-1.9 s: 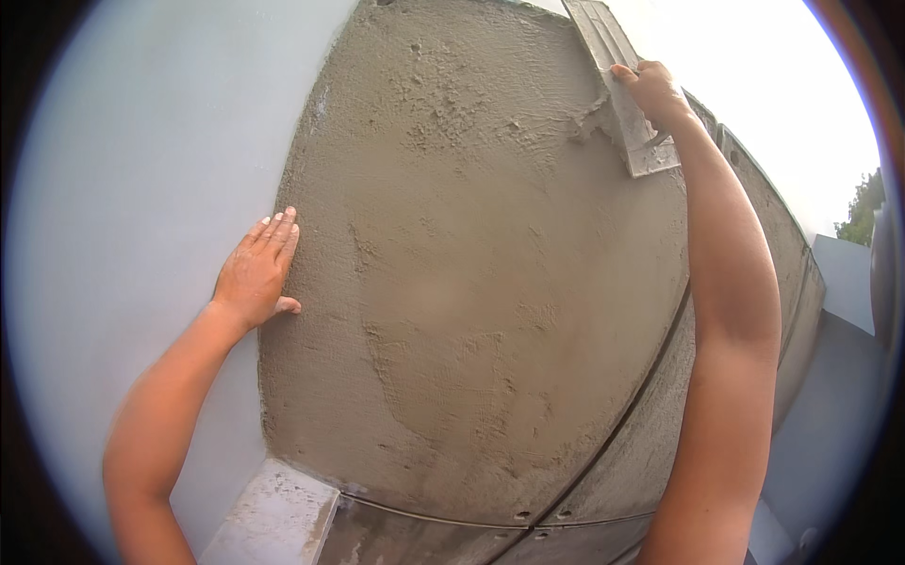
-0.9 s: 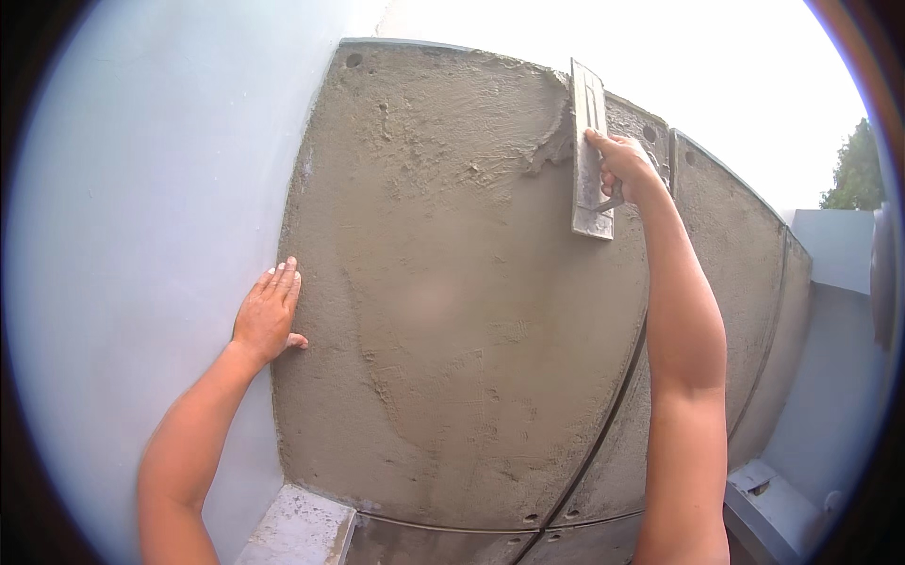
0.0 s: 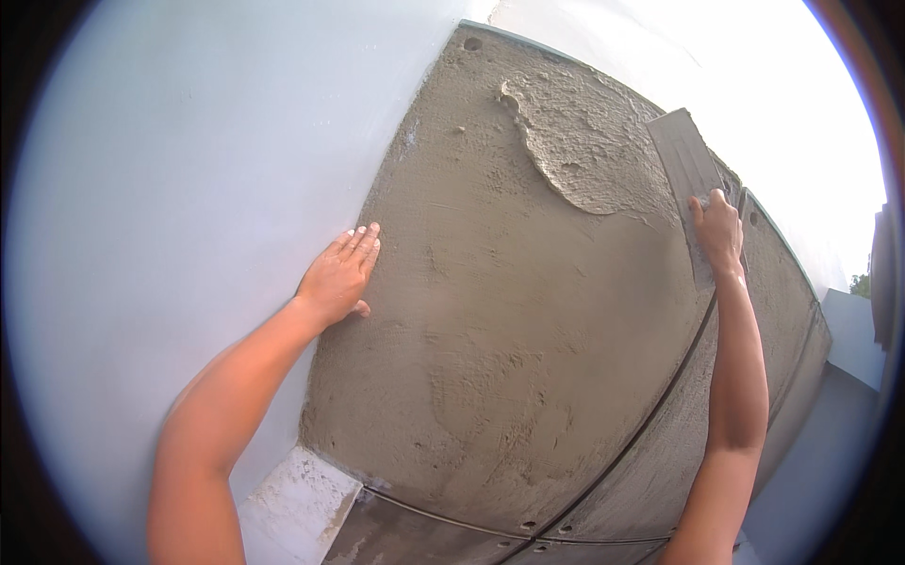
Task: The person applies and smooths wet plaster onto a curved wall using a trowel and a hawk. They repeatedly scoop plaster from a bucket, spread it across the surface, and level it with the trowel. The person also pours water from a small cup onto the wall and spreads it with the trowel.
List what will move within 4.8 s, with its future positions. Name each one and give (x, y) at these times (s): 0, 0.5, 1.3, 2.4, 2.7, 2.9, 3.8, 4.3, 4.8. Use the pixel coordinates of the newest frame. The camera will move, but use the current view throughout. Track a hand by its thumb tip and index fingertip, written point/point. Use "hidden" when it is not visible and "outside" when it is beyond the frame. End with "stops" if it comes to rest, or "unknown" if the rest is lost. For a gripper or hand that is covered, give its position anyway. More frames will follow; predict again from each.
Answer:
rectangular plastering trowel: (696, 195) (556, 134) (495, 126) (640, 172) (545, 123) (526, 123) (502, 178) (424, 347) (440, 308)
right hand: (692, 198)/(709, 209) (558, 153)/(584, 149) (491, 103)/(480, 118) (647, 149)/(641, 172) (553, 109)/(569, 126) (524, 109)/(539, 118) (494, 185)/(524, 186) (422, 367)/(444, 364) (436, 326)/(459, 322)

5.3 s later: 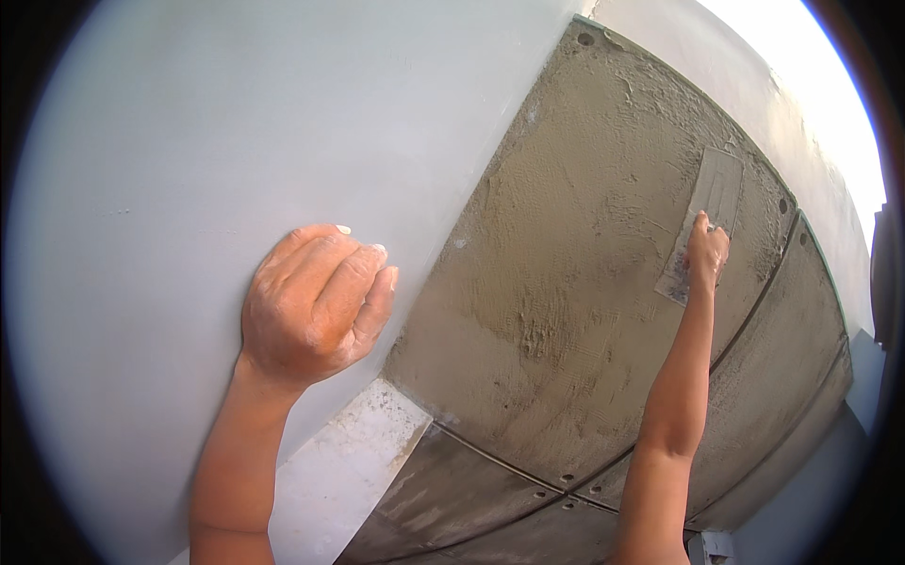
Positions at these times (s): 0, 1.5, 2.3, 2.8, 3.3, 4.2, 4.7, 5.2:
rectangular plastering trowel: (701, 226) (518, 361) (502, 422) (496, 408) (610, 362) (485, 423) (509, 383) (685, 292)
left hand: (375, 263)/(370, 265) outside/(511, 537) (439, 384)/(411, 362) (416, 351)/(397, 327) (332, 308)/(308, 286) (328, 320)/(311, 302) (348, 328)/(333, 304) (349, 335)/(333, 309)
right hand: (696, 211)/(694, 228) (505, 382)/(522, 380) (486, 438)/(501, 437) (480, 418)/(494, 421) (604, 375)/(604, 388) (483, 434)/(495, 427) (507, 399)/(519, 403) (675, 301)/(688, 313)

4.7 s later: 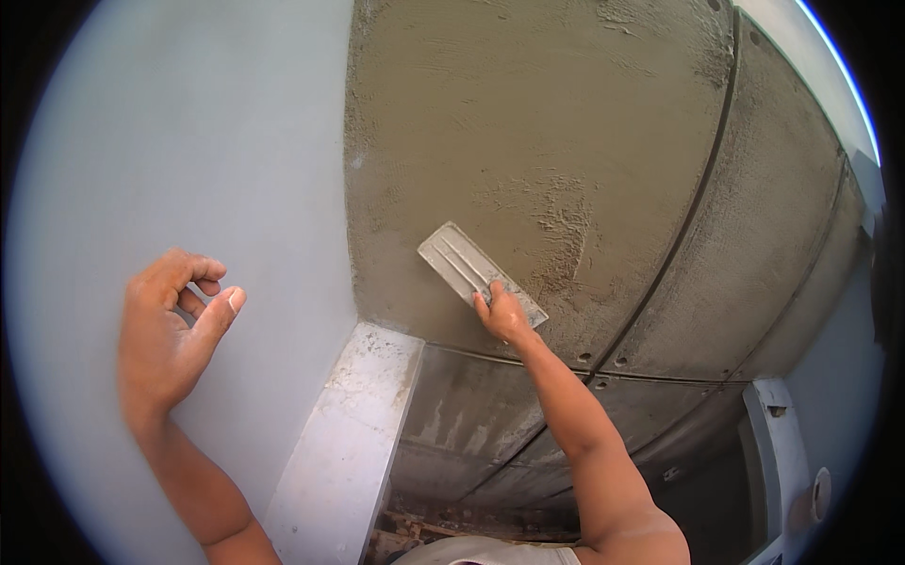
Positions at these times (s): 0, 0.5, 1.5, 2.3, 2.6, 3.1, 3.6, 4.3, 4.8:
rectangular plastering trowel: (482, 278) (632, 122) (462, 187) (740, 143) (699, 143) (692, 69) (705, 64) outside (443, 160)
left hand: (226, 301)/(210, 287) (233, 306)/(216, 291) (249, 303)/(231, 295) (237, 305)/(216, 296) (233, 303)/(215, 292) (229, 297)/(212, 287) (229, 293)/(213, 288) (240, 303)/(220, 299) (244, 298)/(228, 302)
right hand: (486, 295)/(501, 295) (624, 135)/(646, 145) (457, 202)/(477, 200) (757, 136)/(745, 149) (723, 138)/(703, 149) (705, 60)/(694, 81) (702, 45)/(702, 68) outside (438, 166)/(452, 156)

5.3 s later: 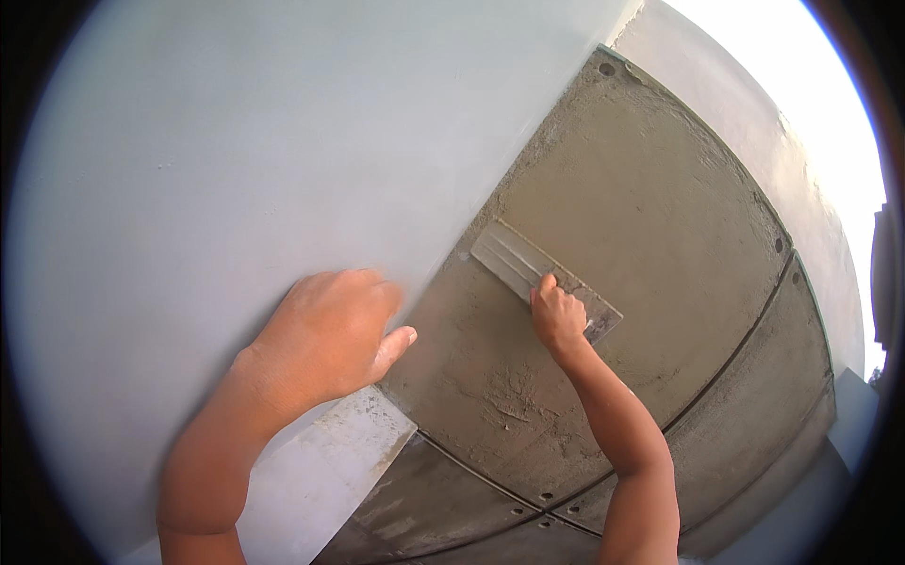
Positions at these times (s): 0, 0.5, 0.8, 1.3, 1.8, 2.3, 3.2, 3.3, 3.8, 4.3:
rectangular plastering trowel: (546, 281) (715, 196) (753, 289) (629, 242) (477, 443) (545, 511) (406, 553) (399, 552) outside outside
left hand: (399, 333)/(366, 329) (384, 333)/(365, 321) (386, 329)/(364, 312) (391, 310)/(375, 300) (389, 311)/(370, 308) (414, 483)/(398, 473) outside outside outside outside
right hand: (538, 295)/(553, 294) (716, 186)/(722, 199) (764, 267)/(754, 282) (629, 235)/(641, 247) (472, 451)/(485, 447) (543, 515)/(539, 517) (410, 562)/(400, 549) outside/(398, 561) outside outside

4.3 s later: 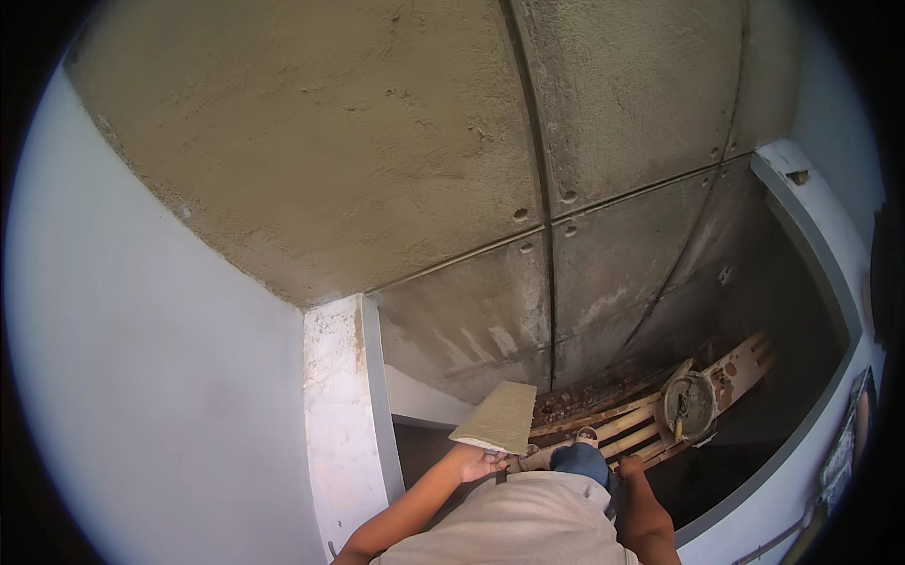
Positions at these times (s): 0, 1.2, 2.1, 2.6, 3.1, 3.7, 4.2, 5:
rectangular plastering trowel: (498, 420) (589, 378) (626, 385) (657, 372) (674, 396) (676, 396) (654, 393) (577, 274)
small wooden-handled scoop trowel: (682, 414) (690, 407) (677, 399) (687, 399) (702, 393) (721, 404) (709, 406) (686, 408)
left hand: (495, 435)/(502, 436) (583, 375)/(581, 381) (622, 382)/(617, 388) (653, 383)/(650, 386) (663, 408)/(662, 411) (662, 402)/(660, 409) (647, 389)/(645, 398) (265, 294)/(271, 285)
right hand: (615, 459)/(614, 462) (670, 434)/(673, 434) (661, 402)/(657, 407) (672, 416)/(663, 416) (674, 415)/(684, 414) (695, 437)/(697, 435) (668, 414)/(673, 414) (577, 282)/(555, 271)

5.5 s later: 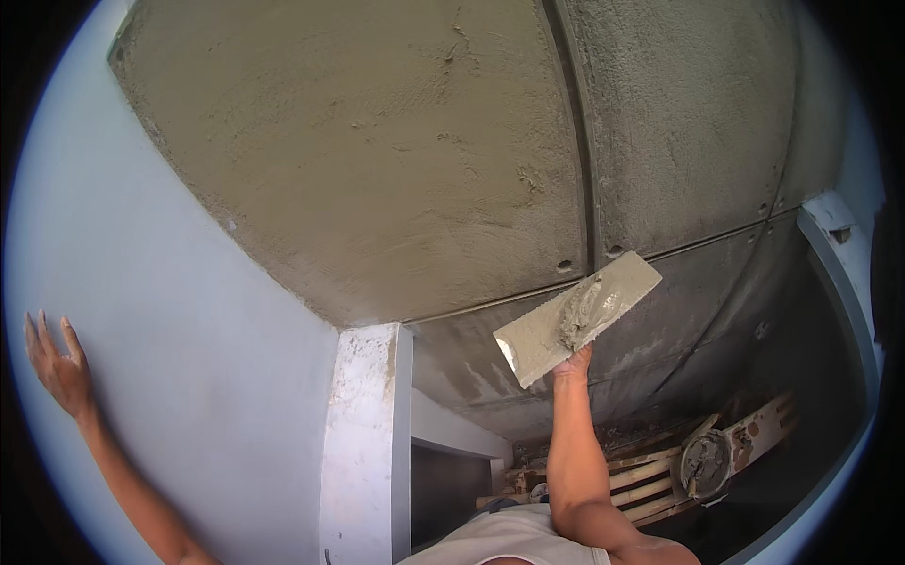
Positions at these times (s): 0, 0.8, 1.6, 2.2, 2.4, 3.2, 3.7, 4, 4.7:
rectangular plastering trowel: (577, 319) (514, 206) (377, 121) (519, 230) (499, 190) (443, 99) (528, 162) (467, 229) (471, 90)
right hand: (588, 320)/(573, 301) (517, 203)/(495, 224) (367, 145)/(385, 160) (510, 242)/(515, 236) (480, 212)/(487, 207) (434, 134)/(435, 122) (518, 192)/(527, 192) (469, 253)/(470, 250) (459, 117)/(459, 110)

